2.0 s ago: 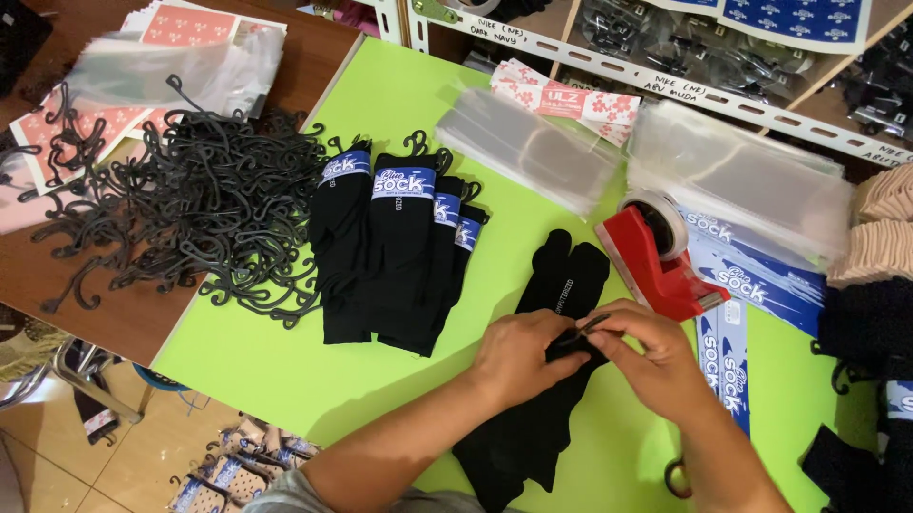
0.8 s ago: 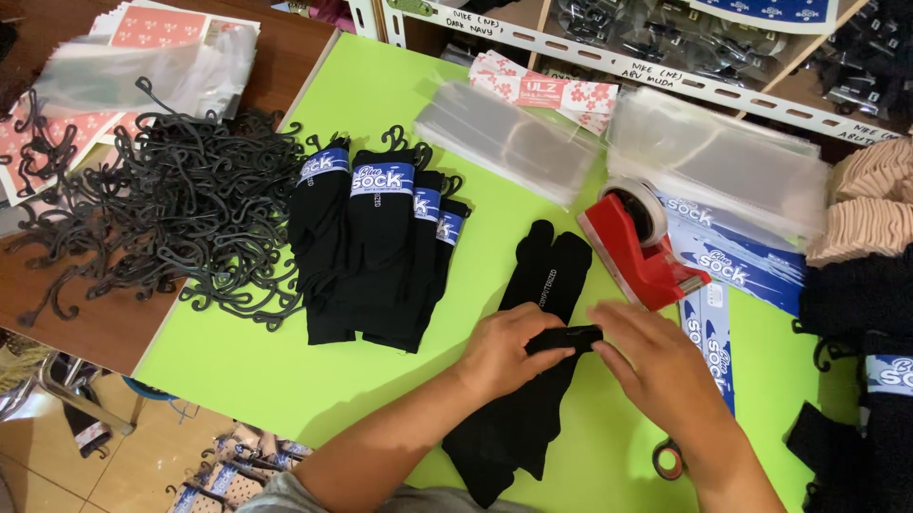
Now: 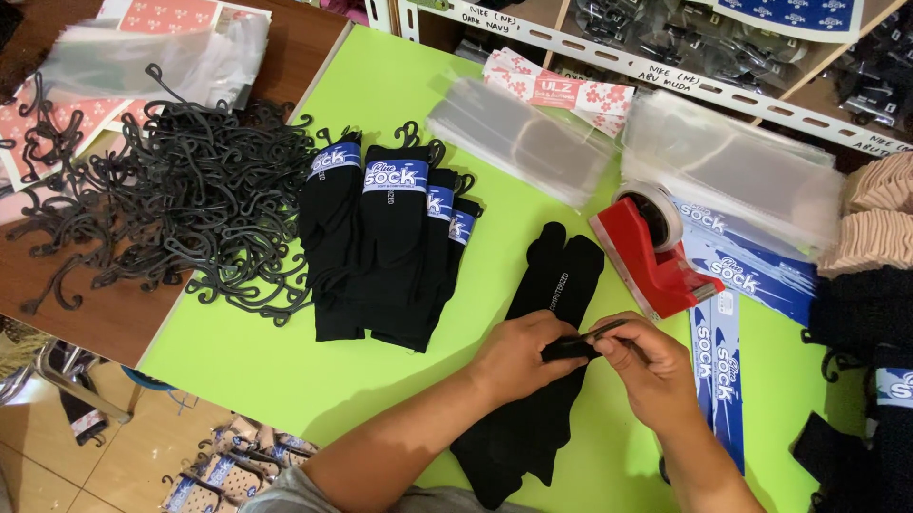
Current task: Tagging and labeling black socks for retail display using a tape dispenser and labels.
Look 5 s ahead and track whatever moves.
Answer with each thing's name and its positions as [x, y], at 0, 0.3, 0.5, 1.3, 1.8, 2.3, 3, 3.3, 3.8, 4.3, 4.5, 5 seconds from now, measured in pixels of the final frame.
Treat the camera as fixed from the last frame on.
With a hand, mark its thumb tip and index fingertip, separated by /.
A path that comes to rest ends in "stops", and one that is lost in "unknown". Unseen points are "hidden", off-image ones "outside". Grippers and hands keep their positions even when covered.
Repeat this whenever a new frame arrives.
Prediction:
black sock pair: [536, 399] [536, 399] [537, 400] [537, 366] [539, 381] [534, 370] [530, 376] [584, 346] [553, 320] stops
blue paper sock label: [728, 373] [728, 373] [728, 373] [734, 351] [776, 383] [560, 331] [546, 334] [581, 315] [534, 359] [544, 367] stops
black plastic hook: [605, 329] [607, 332] [611, 332] [567, 275] [569, 279] [566, 278] [560, 295] [618, 412] [534, 422] stops
left hand: [580, 360]/[575, 335] [581, 361]/[577, 339] [582, 359]/[577, 337] [534, 299]/[519, 268] [555, 370]/[558, 322] [485, 305]/[506, 293] [520, 330]/[512, 303] [524, 330]/[555, 308] [521, 383]/[515, 361] [527, 380]/[542, 350] stops
right hand: [600, 346]/[599, 340] [600, 349]/[597, 346] [602, 348]/[601, 346] [713, 352]/[748, 337] [783, 347]/[784, 339] [593, 331]/[590, 323] [568, 337]/[575, 317] [628, 351]/[636, 363] [586, 371]/[572, 361] [556, 368]/[548, 342] [607, 339]/[608, 304] [700, 314]/[701, 312]

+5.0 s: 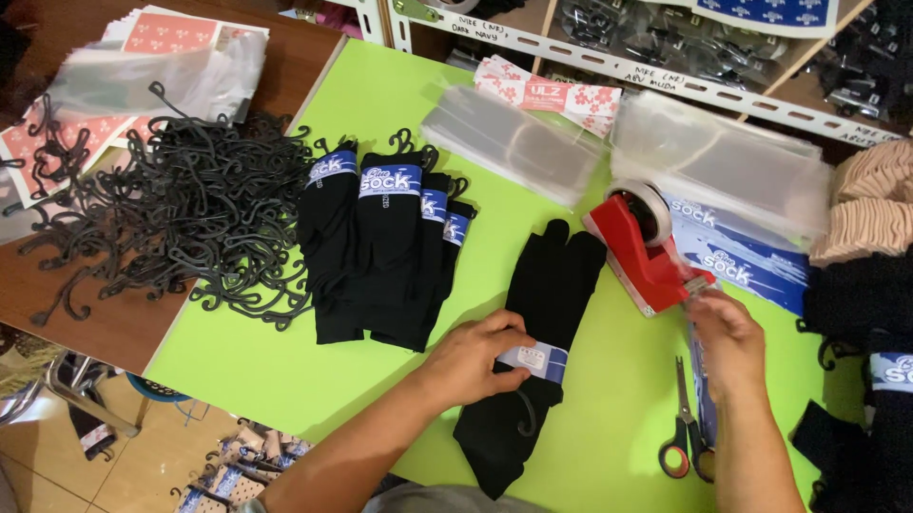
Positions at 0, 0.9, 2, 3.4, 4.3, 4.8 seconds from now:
black sock pair: [549, 313] [540, 313] [396, 250] stops
black sock pair: [494, 449] [494, 449] [529, 351] [536, 313] [520, 360] [543, 365]
blue paper sock label: [539, 359] [533, 357] [389, 180] stops
black plastic hook: [528, 415] [526, 415] [392, 139] stops
left hand: [522, 374]/[531, 343] [521, 344]/[530, 328] [467, 293]/[445, 230] [523, 420]/[480, 415] [514, 301]/[537, 283] [527, 390]/[527, 372]
right hand: [693, 307]/[694, 304] [571, 365]/[559, 365] [569, 255]/[584, 218] [599, 212]/[605, 195] [555, 326]/[587, 264] [555, 301]/[560, 282]

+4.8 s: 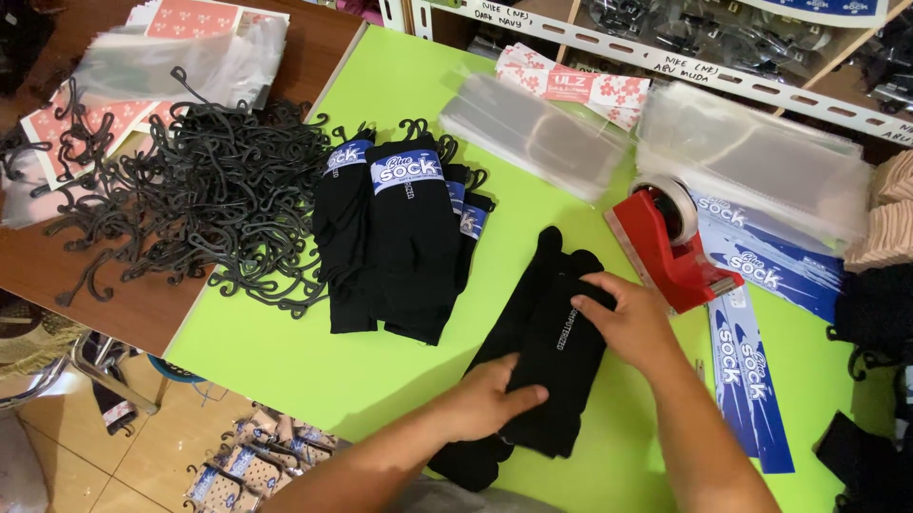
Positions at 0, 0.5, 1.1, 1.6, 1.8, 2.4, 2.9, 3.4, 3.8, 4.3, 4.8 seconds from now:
black sock pair: [559, 363] [547, 369] [547, 369] [547, 369] [547, 369] [547, 369] [547, 369] [547, 369] [561, 385] [564, 411] [565, 417]
black sock pair: [502, 349] [502, 349] [502, 349] [502, 349] [502, 349] [502, 349] [502, 349] [519, 314] [490, 386] [510, 334] [507, 333]
black plastic hook: hidden hidden hidden hidden hidden hidden outside [621, 454] [607, 418] [563, 423] [562, 423]
bunch of black plastic hooks: [215, 178] [215, 178] [217, 166] [180, 143] [135, 94] [695, 239] [789, 348] stops
left hand: [543, 388]/[543, 370] [302, 209]/[227, 164] [291, 212]/[238, 160] [188, 168]/[187, 127] [126, 139]/[118, 81] [627, 328]/[730, 297] [756, 353]/[791, 303] [550, 377]/[560, 319] [593, 308]/[566, 294] [552, 277]/[551, 243] [597, 362]/[578, 340]
right hand: [575, 298]/[580, 280] [552, 347]/[556, 310] [554, 347]/[557, 310] [556, 350]/[559, 311] [558, 350]/[560, 311] [754, 435]/[717, 353] [763, 460]/[762, 462] [630, 476]/[640, 466] [598, 393]/[587, 362] [572, 445]/[554, 414] [573, 453]/[559, 422]

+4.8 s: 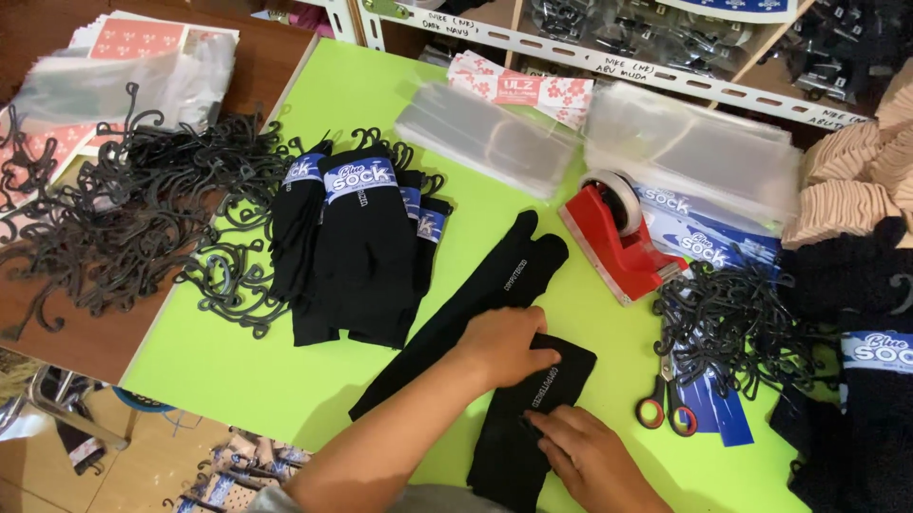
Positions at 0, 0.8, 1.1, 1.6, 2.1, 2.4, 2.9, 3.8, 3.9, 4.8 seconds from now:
black sock pair: [531, 410] [528, 439] [538, 415] [537, 407] [537, 407] [537, 407] [537, 407] [539, 408] [561, 371] [560, 324]
black sock pair: [456, 321] [456, 321] [456, 321] [456, 321] [448, 325] [440, 301] [447, 300] stops
blue paper sock label: hidden hidden [716, 249] [690, 238] [678, 234] [690, 216] [550, 374] [559, 365] [569, 331] [541, 363]
black plastic hook: [528, 416] [566, 373] [584, 322] [572, 314] [572, 314] [572, 314] [572, 314] [608, 403] [614, 416] [529, 429]
bunch of black plastic hooks: [735, 326] [735, 326] [741, 309] [724, 317] stops
left hand: [557, 354]/[540, 334] [575, 388]/[571, 370] [550, 362]/[538, 314] [566, 434]/[574, 365] [541, 369]/[521, 311] [522, 318]/[499, 278] [524, 364]/[528, 351] [534, 361]/[528, 316] [537, 352]/[551, 335] [523, 375]/[527, 348]
right hand: [541, 444]/[525, 416] [609, 375]/[574, 362] [673, 329]/[683, 298] [666, 251]/[687, 218] [667, 254]/[681, 236] [694, 230]/[690, 218] [576, 412]/[568, 391] [586, 378]/[586, 355] [612, 381]/[609, 374] [558, 390]/[556, 363]

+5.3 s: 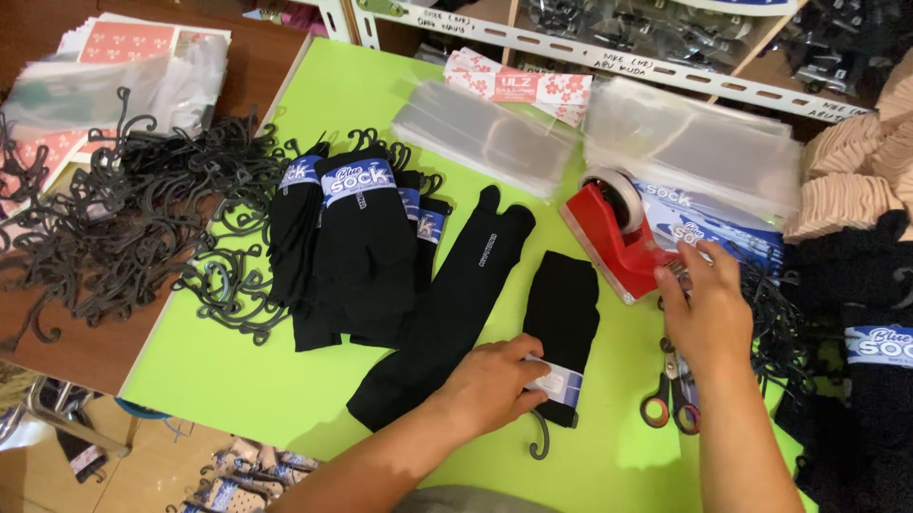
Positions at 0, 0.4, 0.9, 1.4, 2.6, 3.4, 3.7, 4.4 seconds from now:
black sock pair: [561, 331] [560, 333] [560, 326] [575, 364] [305, 234] stops
black sock pair: [449, 306] [449, 306] [449, 306] [449, 306] [490, 353] [544, 328] [523, 343] [515, 371]
blue paper sock label: [556, 382] [556, 386] [551, 383] [568, 346] [298, 172] stops
black plastic hook: [541, 437] [543, 441] [541, 440] hidden [296, 141] stops
left hand: [542, 396]/[545, 372] [542, 397]/[551, 369] [541, 396]/[547, 370] [542, 373]/[541, 309] [521, 314]/[515, 294] [498, 445]/[508, 434] [512, 329]/[486, 272] [544, 347]/[557, 308]
right hand: [663, 274]/[682, 248] [674, 296]/[672, 290] [565, 381]/[559, 330] [625, 351]/[621, 342] [605, 249]/[609, 222] [601, 178]/[611, 140] [574, 254]/[562, 220] [515, 418]/[516, 396]

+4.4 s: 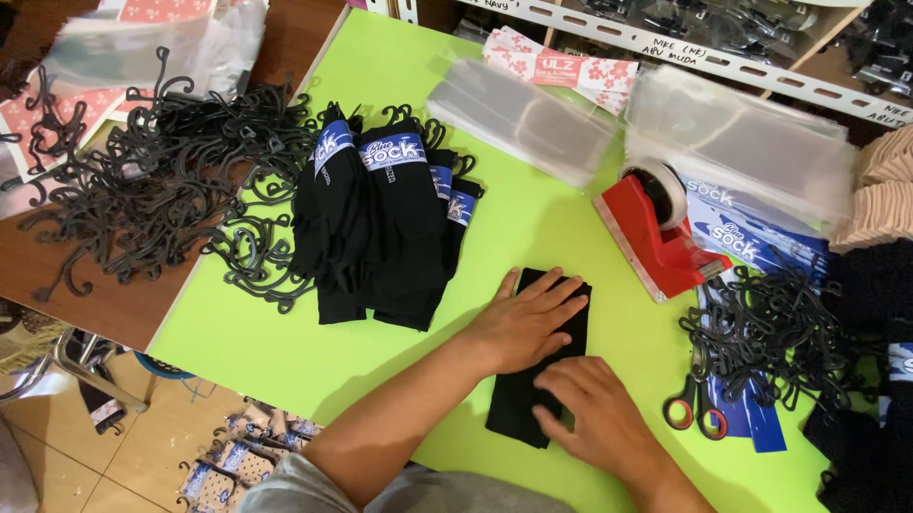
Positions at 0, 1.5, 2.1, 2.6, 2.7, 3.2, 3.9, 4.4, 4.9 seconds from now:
black sock pair: [536, 359] [543, 364] [556, 335] [551, 325] [534, 366] [525, 377] [525, 382] [522, 377] [528, 396]
bunch of black plastic hooks: [763, 332] [763, 332] [763, 332] [763, 332] [763, 332] [763, 332] [766, 325] [772, 310] [762, 320]
left hand: [567, 337]/[583, 299] [518, 413]/[513, 379] [551, 433]/[566, 391] [541, 353]/[525, 279] [545, 310]/[541, 250] [564, 371]/[580, 317] [541, 317]/[526, 292] [542, 311]/[530, 294] [556, 331]/[545, 310]
right hand: [534, 406]/[536, 384] [709, 327]/[733, 311] [609, 246]/[606, 229] [616, 240]/[638, 207] [595, 322]/[610, 295] [553, 429]/[538, 409] [764, 335]/[766, 322] [675, 335]/[709, 318] [816, 311]/[806, 297]

